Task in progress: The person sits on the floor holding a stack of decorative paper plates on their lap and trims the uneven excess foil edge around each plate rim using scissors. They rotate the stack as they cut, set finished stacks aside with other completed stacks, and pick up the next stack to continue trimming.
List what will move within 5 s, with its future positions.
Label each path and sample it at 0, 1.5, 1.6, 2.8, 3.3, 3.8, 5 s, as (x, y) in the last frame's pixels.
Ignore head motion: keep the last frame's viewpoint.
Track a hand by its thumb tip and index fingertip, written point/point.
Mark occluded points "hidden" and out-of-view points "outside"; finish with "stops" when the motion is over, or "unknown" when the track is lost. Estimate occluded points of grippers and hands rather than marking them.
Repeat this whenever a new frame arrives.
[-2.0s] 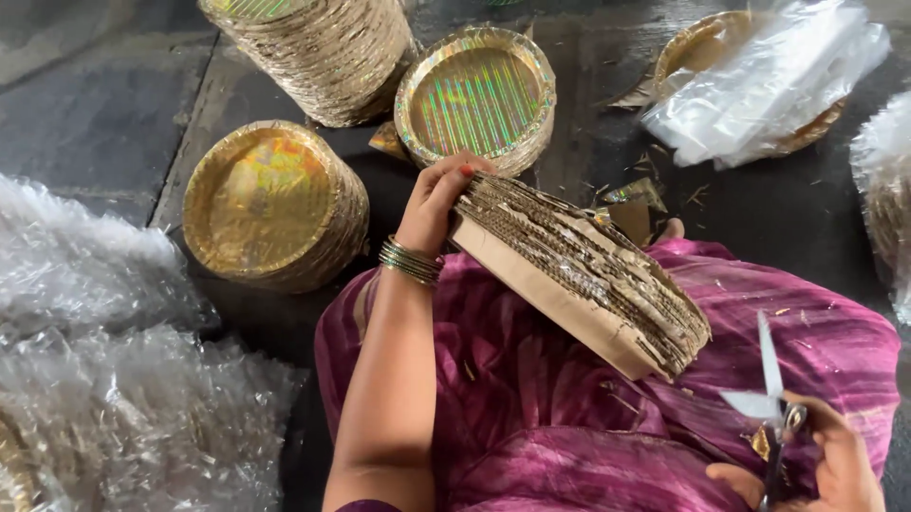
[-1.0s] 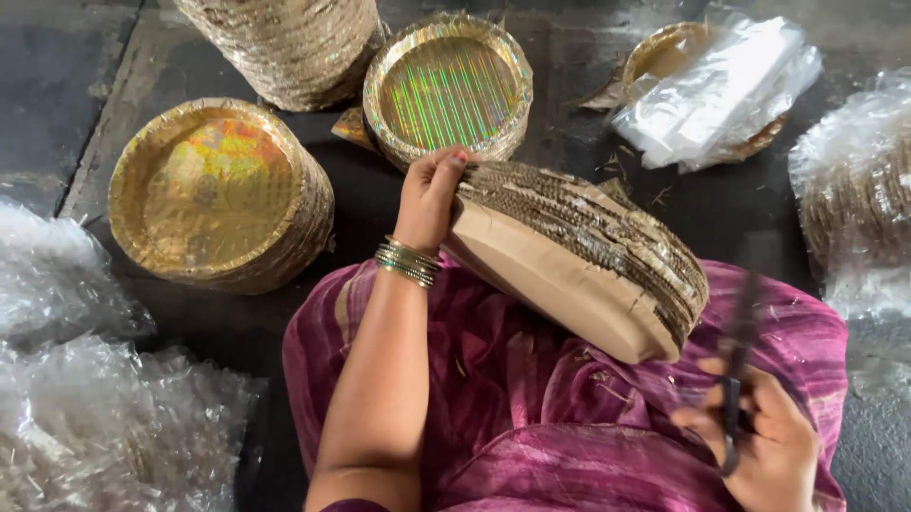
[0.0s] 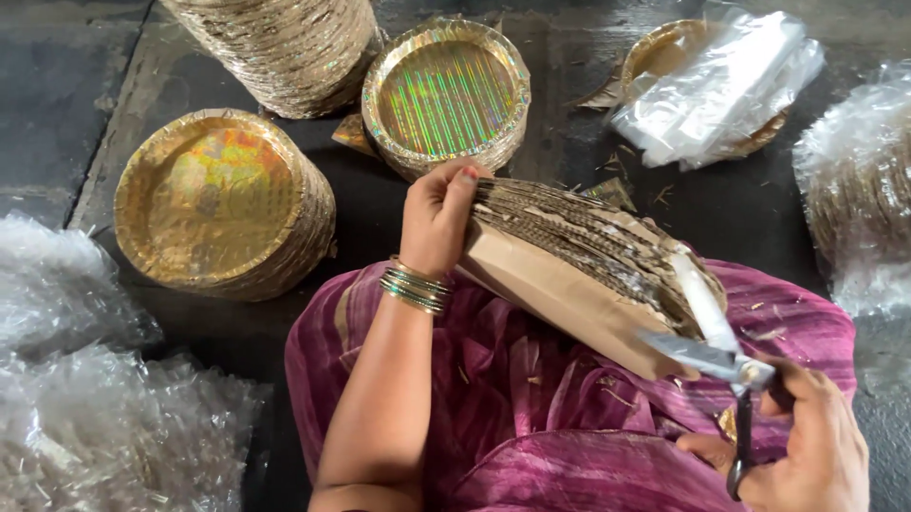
stack of brown-backed paper plates: (588, 274) (608, 292) (606, 291) (610, 304) (571, 288) (582, 281) (572, 282)
black-handled metal scissors: (740, 370) (762, 376) (785, 364) hidden (784, 355) hidden (719, 356)
left hand: (469, 172)/(485, 184) (503, 198)/(508, 205) (502, 196)/(507, 203) (491, 198)/(505, 204) (431, 183)/(446, 199) (445, 176)/(465, 183) (444, 170)/(464, 180)
right hand: (684, 440)/(771, 364) (731, 430)/(769, 389) (734, 440)/(761, 405) unknown

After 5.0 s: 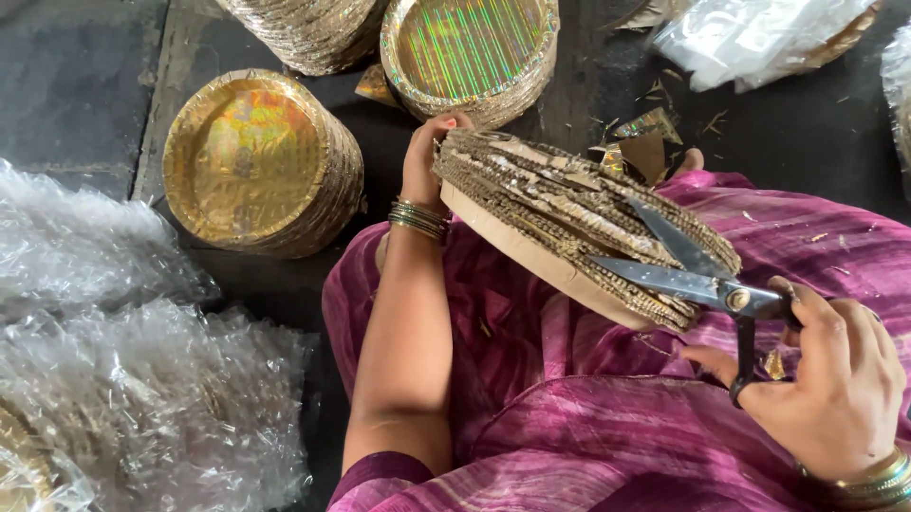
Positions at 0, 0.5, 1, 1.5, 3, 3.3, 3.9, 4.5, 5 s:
stack of brown-backed paper plates: (581, 230) (594, 225) (584, 231) (589, 235) (598, 241) (610, 240) (639, 249) (725, 255) (795, 278)
black-handled metal scissors: (729, 296) (770, 295) (749, 290) (784, 304) (775, 307) (791, 324) (816, 341) (866, 306) (907, 347)
left hand: (442, 121)/(464, 131) (446, 124)/(468, 131) (448, 133)/(468, 148) (451, 140)/(471, 157) (463, 133)/(478, 151) (470, 134)/(483, 142) (516, 137)/(511, 142) (597, 120)/(575, 136) (695, 139)/(669, 147)
right hand: (696, 345)/(798, 292) (709, 367)/(794, 300) (716, 343)/(808, 290) (734, 371)/(820, 302) (735, 356)/(817, 309) (736, 364)/(797, 313) (744, 398)/(863, 331) (818, 368)/(868, 333) (826, 418)/outside

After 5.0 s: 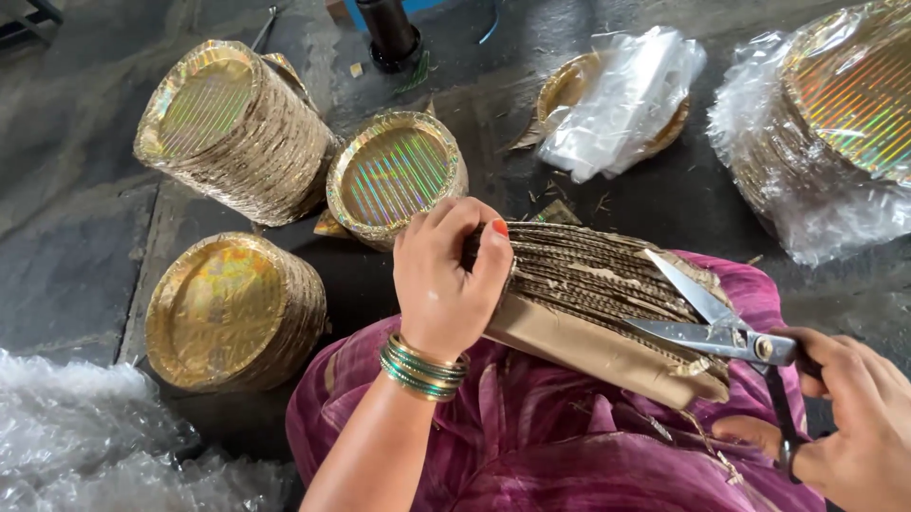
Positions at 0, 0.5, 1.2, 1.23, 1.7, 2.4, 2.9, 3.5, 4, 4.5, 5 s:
stack of brown-backed paper plates: (601, 310) (607, 317) (555, 329) (555, 328) (559, 330) (583, 335) (595, 337) (605, 340) (608, 334) (620, 345) (632, 349)
black-handled metal scissors: (752, 346) (765, 354) (702, 348) (702, 347) (716, 351) (737, 363) (749, 369) (766, 365) (797, 352) (766, 364) (799, 369)
left hand: (502, 228)/(495, 235) (502, 235)/(493, 242) (431, 246)/(426, 264) (430, 247)/(425, 264) (434, 248)/(427, 266) (490, 261)/(479, 265) (505, 259)/(497, 261) (527, 262)/(516, 264) (524, 250)/(515, 253) (553, 270)/(542, 265) (558, 273)/(545, 268)
right hand: (719, 422)/(788, 329) (731, 417)/(759, 361) (675, 412)/(728, 325) (676, 410)/(731, 324) (687, 412)/(711, 362) (712, 420)/(766, 353) (716, 451)/(778, 350) (739, 422)/(794, 352) (742, 436)/(799, 355) (732, 451)/(789, 346) (755, 459)/(803, 373)

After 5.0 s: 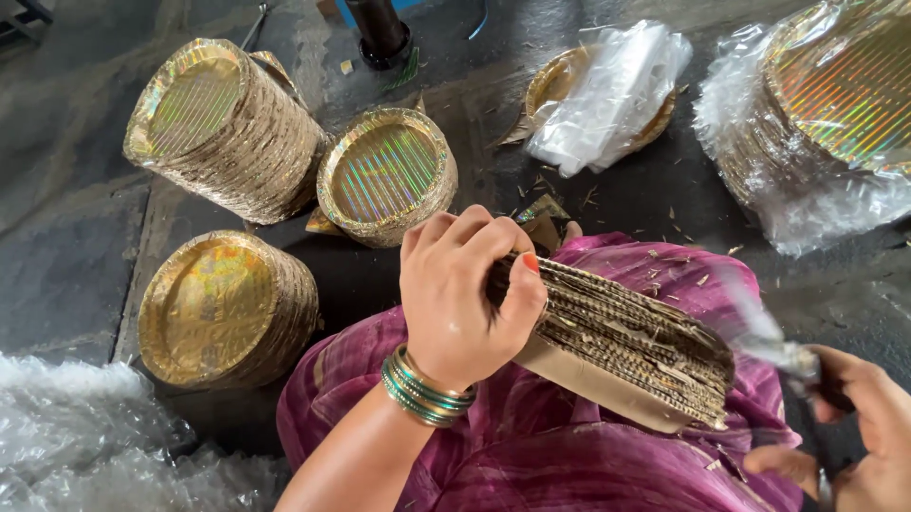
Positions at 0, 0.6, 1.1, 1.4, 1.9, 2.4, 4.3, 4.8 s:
stack of brown-backed paper plates: (609, 341) (628, 363) (613, 351) (615, 350) (621, 349) (635, 350) (616, 336) (640, 331)
black-handled metal scissors: (790, 358) (770, 354) (745, 376) (739, 370) (764, 353) (769, 354) (870, 351) (798, 301)
left hand: (535, 266)/(523, 262) (564, 299)/(549, 291) (522, 272)/(507, 267) (522, 275)/(510, 269) (526, 271)/(514, 265) (559, 280)/(549, 274) (530, 243)/(541, 241) (546, 258)/(556, 229)
right hand: (746, 450)/(794, 363) (756, 425)/(785, 363) (713, 452)/(771, 360) (716, 443)/(768, 353) (724, 431)/(759, 350) (729, 444)/(784, 341) (780, 432)/(830, 355) (723, 393)/(770, 320)

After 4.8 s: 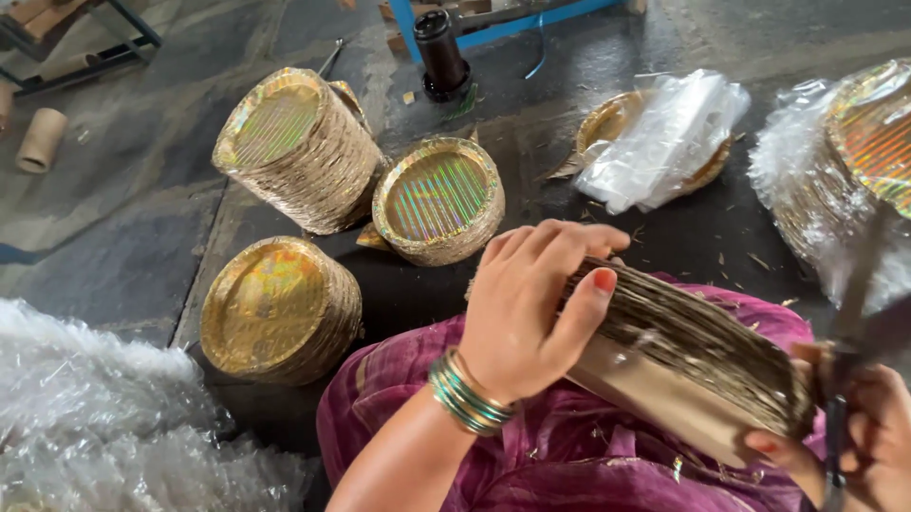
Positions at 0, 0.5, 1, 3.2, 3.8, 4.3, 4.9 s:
stack of brown-backed paper plates: (676, 358) (622, 363) (554, 332) (532, 352) (535, 347) stops
black-handled metal scissors: (845, 348) (898, 408) (768, 390) hidden (697, 378) (717, 377) (708, 384)
left hand: (591, 275)/(602, 249) (453, 251)/(471, 271) (446, 259)/(452, 272) (514, 310)/(501, 311) (526, 307)/(512, 305) stops
right hand: (759, 434)/(814, 366) (821, 419)/(853, 366) (740, 483)/(760, 408) unknown

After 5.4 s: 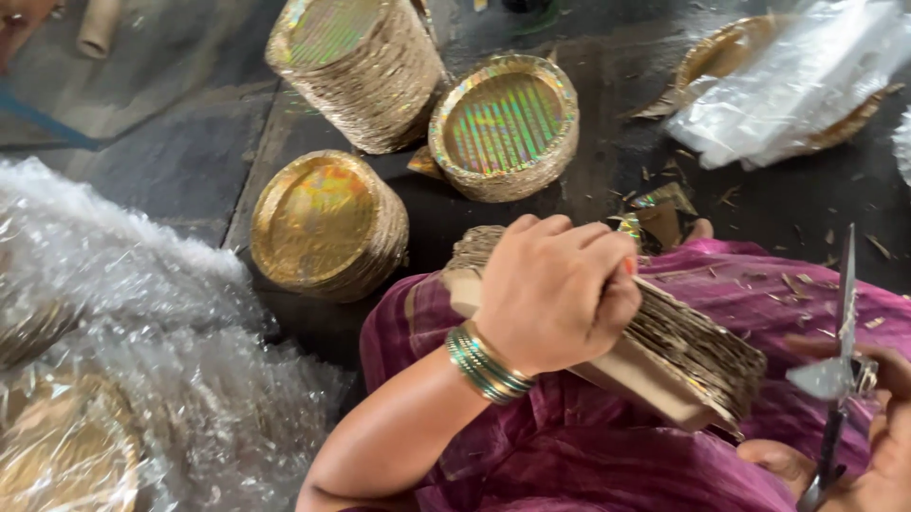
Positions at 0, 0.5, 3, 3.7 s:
stack of brown-backed paper plates: (629, 331) (610, 308) (609, 309) (583, 306)
black-handled metal scissors: (845, 375) (800, 344) outside (753, 356)
left hand: (620, 280)/(615, 277) (480, 216)/(508, 204) (434, 205)/(459, 223) (444, 205)/(466, 224)
right hand: (728, 431)/(825, 342) (740, 413)/(793, 348) (832, 442)/(909, 352) (706, 418)/(772, 339)

